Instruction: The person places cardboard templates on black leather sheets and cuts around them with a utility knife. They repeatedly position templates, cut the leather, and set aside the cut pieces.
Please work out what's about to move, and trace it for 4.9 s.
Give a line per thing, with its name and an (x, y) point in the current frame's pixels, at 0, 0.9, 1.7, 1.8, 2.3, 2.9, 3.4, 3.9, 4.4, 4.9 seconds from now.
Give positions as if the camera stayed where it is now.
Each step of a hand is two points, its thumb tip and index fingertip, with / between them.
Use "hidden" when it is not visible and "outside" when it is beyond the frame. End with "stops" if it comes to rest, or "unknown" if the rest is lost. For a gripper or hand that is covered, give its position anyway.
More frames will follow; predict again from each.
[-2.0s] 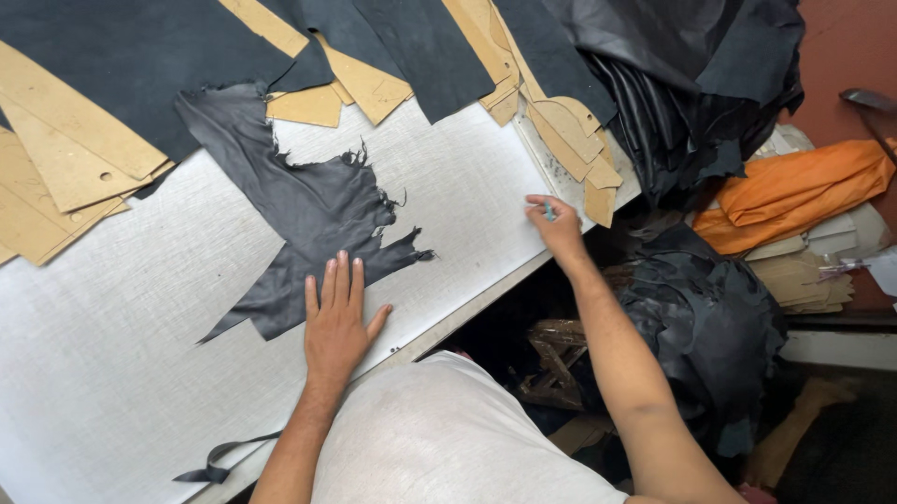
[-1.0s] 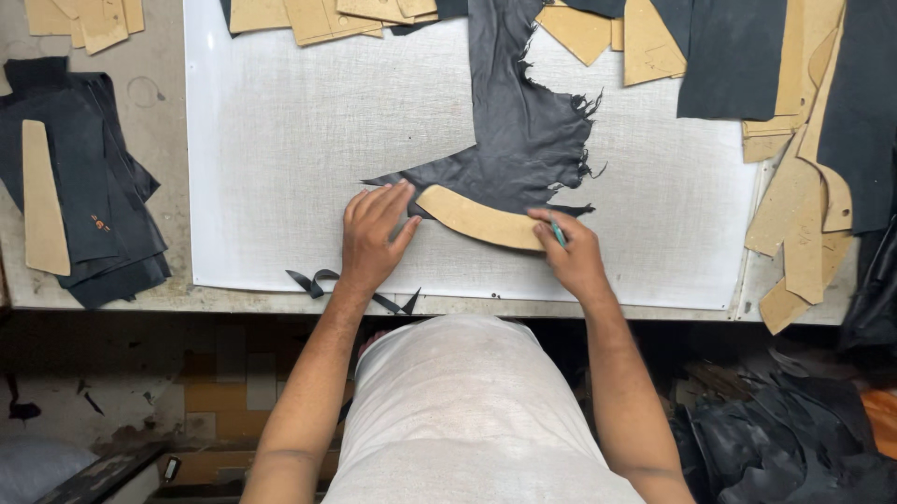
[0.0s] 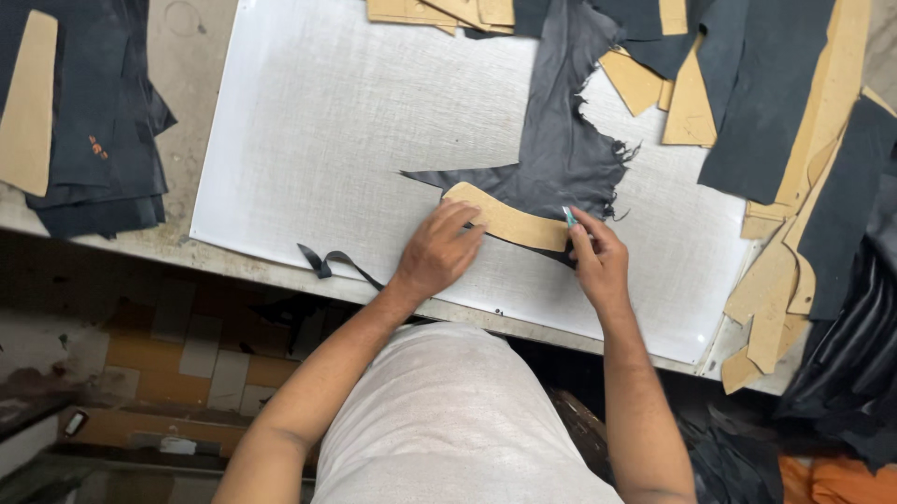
teal utility knife: (570, 218) (483, 184) (597, 241) (575, 237) (578, 291) (476, 242) (612, 275) (528, 293) (570, 253) (603, 217)
curved cardboard template: (507, 223) (512, 226) (512, 226) (512, 226) (512, 226) (512, 226) (512, 226) (490, 302) (341, 120) (341, 120)
curved black leather cutout: hidden hidden hidden hidden hidden hidden hidden (464, 212) (330, 93) (330, 93)
left hand: (476, 236)/(479, 222) (488, 234)/(494, 225) (484, 236)/(494, 231) (492, 240)/(514, 229) (505, 236)/(538, 232) (501, 209)/(524, 221) (508, 218)/(504, 214) (469, 295)/(475, 292) (397, 184)/(393, 152) (443, 267)/(435, 255)
right hand: (563, 228)/(565, 209) (488, 182)/(475, 170) (591, 242)/(591, 227) (576, 245)/(580, 233) (571, 289)/(574, 279) (451, 234)/(449, 211) (570, 267)/(555, 253) (510, 295)/(507, 282) (570, 254)/(572, 237) (576, 214)/(593, 207)

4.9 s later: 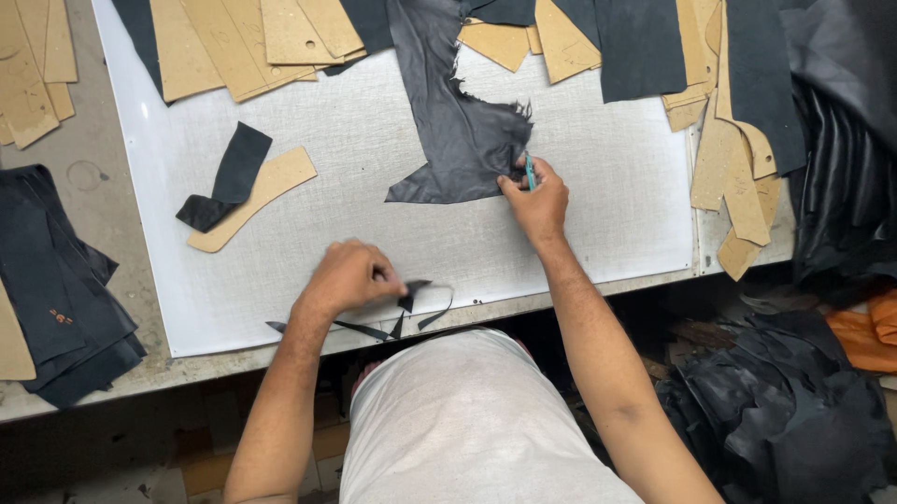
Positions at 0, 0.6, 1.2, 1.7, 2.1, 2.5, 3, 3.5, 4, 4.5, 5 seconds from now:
teal utility knife: (530, 172) (616, 240) (544, 223) (549, 241) (574, 248) (757, 232) (646, 237) (529, 242) (532, 228) (534, 234) (436, 222)
small ragged black leather sheet: (465, 133) (557, 179) (463, 213) (461, 208) (460, 198) stops
straight narrow cardboard template: hidden hidden hidden hidden (770, 194) (760, 189) (818, 245) (445, 240) (430, 243) stops
left hand: (404, 283)/(394, 275) (491, 119)/(460, 110) (361, 241)/(333, 236) (500, 234)/(495, 180) (528, 262)/(510, 193) (478, 278)/(446, 217) (391, 285)/(342, 242) (352, 273)/(336, 245) (370, 274)/(363, 259) (373, 277)/(361, 257) (420, 290)/(393, 252)
right hand: (504, 181)/(518, 167) (590, 233)/(599, 245) (513, 227)/(527, 210) (514, 231)/(527, 218) (557, 238)/(548, 229) (726, 218)/(764, 207) (816, 280)/(830, 276) (512, 251)/(508, 233) (509, 229)/(513, 214) (522, 228)/(517, 218) (440, 233)/(423, 210)

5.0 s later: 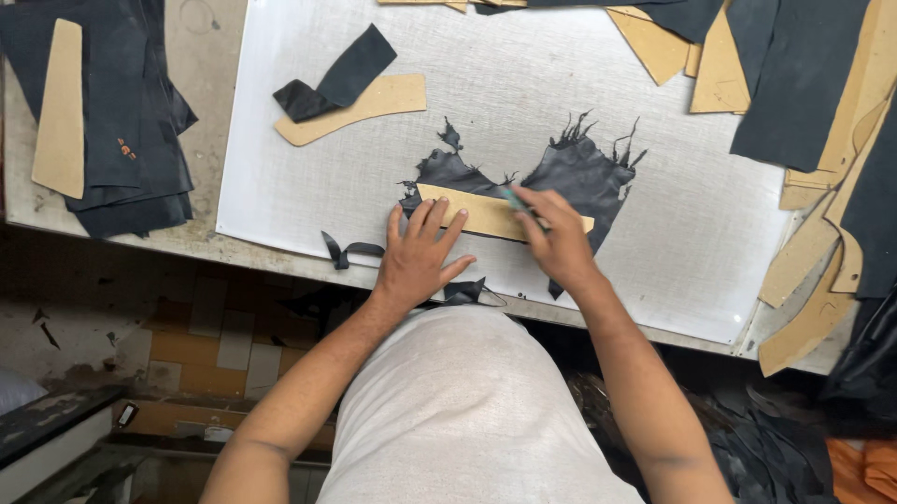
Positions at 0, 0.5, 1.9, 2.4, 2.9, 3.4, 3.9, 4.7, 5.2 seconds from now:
teal utility knife: (521, 204) (511, 198) (468, 243) (608, 271) (597, 252) (565, 261) (610, 299) (638, 266) (594, 202)
straight narrow cardboard template: (493, 216) (493, 216) (493, 216) (493, 216) (493, 216) (493, 216) (493, 216) (507, 229) (408, 107)
straight black leather cutout: hidden hidden hidden hidden hidden hidden hidden (607, 253) (411, 138)
left hand: (472, 263)/(464, 216) (473, 292)/(469, 229) (487, 204)/(540, 223) (495, 202)/(538, 222) (509, 219)/(576, 226) (507, 215)/(578, 226) (499, 245)/(537, 224) (565, 282)/(587, 215) (412, 141)/(391, 106)
right hand: (520, 216)/(514, 187) (519, 224)/(492, 193) (455, 252)/(435, 230) (595, 269)/(577, 253) (590, 255)/(601, 233) (562, 255)/(581, 240) (595, 307)/(600, 285) (592, 266)/(604, 244) (558, 198)/(567, 171)

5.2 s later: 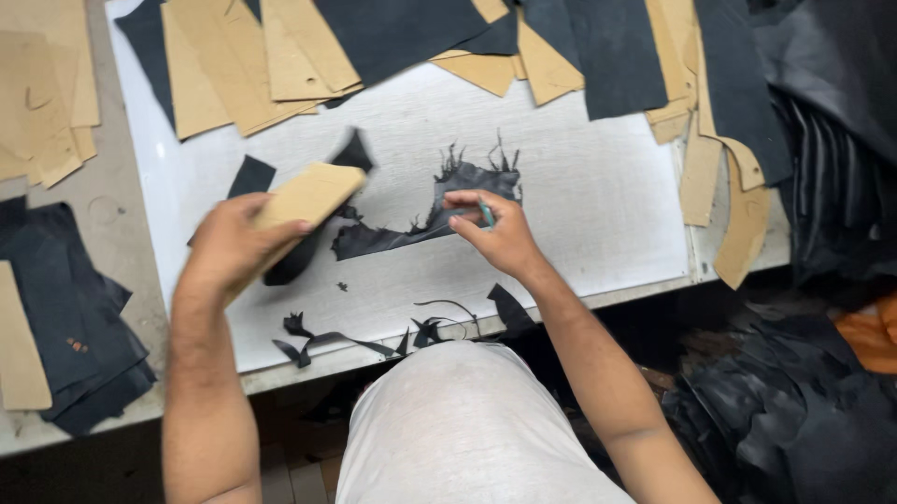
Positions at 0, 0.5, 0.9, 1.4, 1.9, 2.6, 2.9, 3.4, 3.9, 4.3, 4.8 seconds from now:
teal utility knife: (486, 214) (539, 284) (632, 307) (754, 197) (689, 169) stops
small ragged black leather sheet: (448, 210) (477, 280) hidden hidden hidden hidden hidden hidden hidden hidden hidden
curved cardboard template: (270, 223) (270, 223) (378, 198) (727, 125) hidden hidden hidden hidden hidden hidden hidden
straight narrow cardboard template: (297, 207) (232, 238) (346, 261) (707, 204) (727, 190) stops
straight black leather cutout: (311, 231) (250, 269) (338, 193) (675, 162) (692, 157) stops
large ragged black leather sheet: hidden hidden hidden hidden hidden hidden (807, 462) outside (439, 382) (429, 225) (411, 275)
left hand: (309, 233)/(285, 212) (264, 239)/(203, 208) (369, 235)/(350, 225) (539, 270)/(539, 227) (329, 309)/(269, 290) (434, 401)/(433, 396) (445, 404)/(447, 399) (418, 388)/(425, 379) (411, 362)/(407, 327) (367, 242)/(356, 224) (298, 302)/(317, 289)
right hand: (455, 224)/(452, 199) (549, 299)/(541, 294) (605, 306)/(608, 289) (710, 205)/(731, 173) (635, 156)/(667, 123) (479, 337)/(480, 313) (702, 428)/(714, 420) outside (477, 415)/(454, 382) (529, 226)/(524, 209) (500, 224)/(481, 213)

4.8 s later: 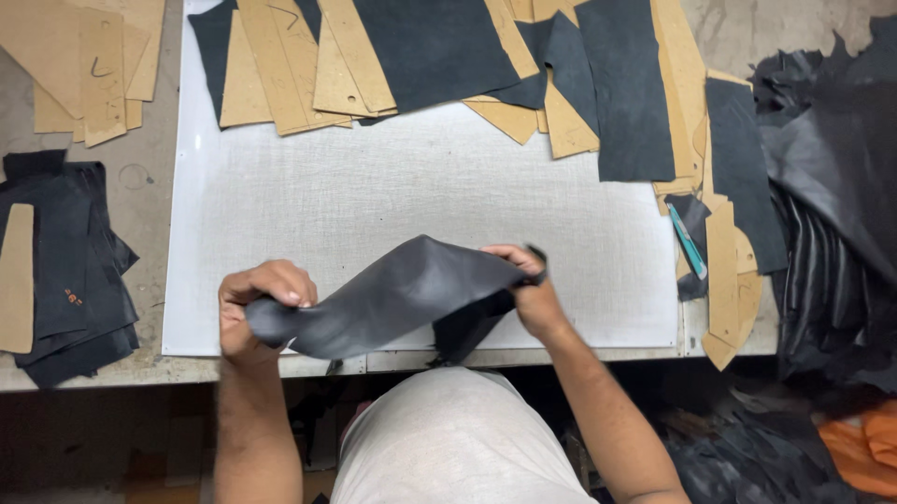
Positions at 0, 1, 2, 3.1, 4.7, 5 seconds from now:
large ragged black leather sheet: (406, 294) (425, 220) (424, 238) (413, 241) (422, 241) (422, 241)
large cardboard template with curved notch: hidden hidden hidden hidden (691, 150) (746, 105)
left hand: (294, 297)/(315, 288) (252, 261)/(240, 261) (368, 255)/(363, 220) (565, 329)/(562, 257) (320, 251)/(275, 213) (322, 250)/(278, 212)
right hand: (501, 263)/(484, 249) (587, 262)/(594, 247) (572, 250)/(584, 253) (585, 265)/(593, 256) (673, 138)/(699, 127) (729, 98)/(745, 91)

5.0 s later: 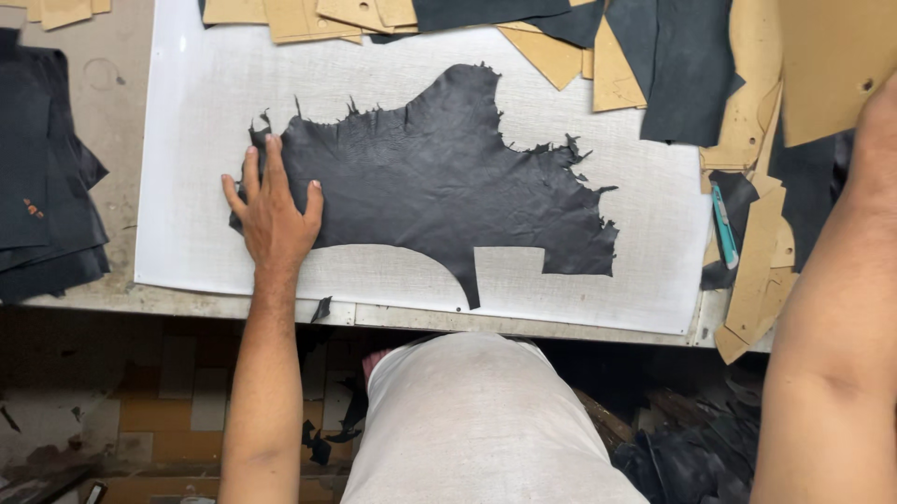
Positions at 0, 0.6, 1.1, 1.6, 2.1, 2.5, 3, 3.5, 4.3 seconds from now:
large ragged black leather sheet: (435, 189) (435, 189) (431, 124) (420, 123) (417, 118) (410, 119) (425, 124) stops
large cardboard template with curved notch: (838, 67) (614, 195) (423, 206) (430, 196) (422, 189) (421, 191) (421, 191) (421, 191) (423, 214)
left hand: (318, 185)/(268, 134) (284, 181)/(239, 140) (258, 166)/(244, 138) (272, 136)/(259, 140) (271, 209)/(250, 231) (260, 239)/(244, 249) (334, 222)/(292, 177) (338, 225)/(293, 178) (393, 222)/(359, 182)
right hand: (830, 52)/(851, 46) (627, 225)/(621, 204) (418, 256)/(422, 269) (306, 240)/(285, 195) (284, 216)/(271, 165) (285, 218)/(272, 169) (264, 155)/(261, 121) (290, 138)/(296, 116) (661, 142)/(687, 122)

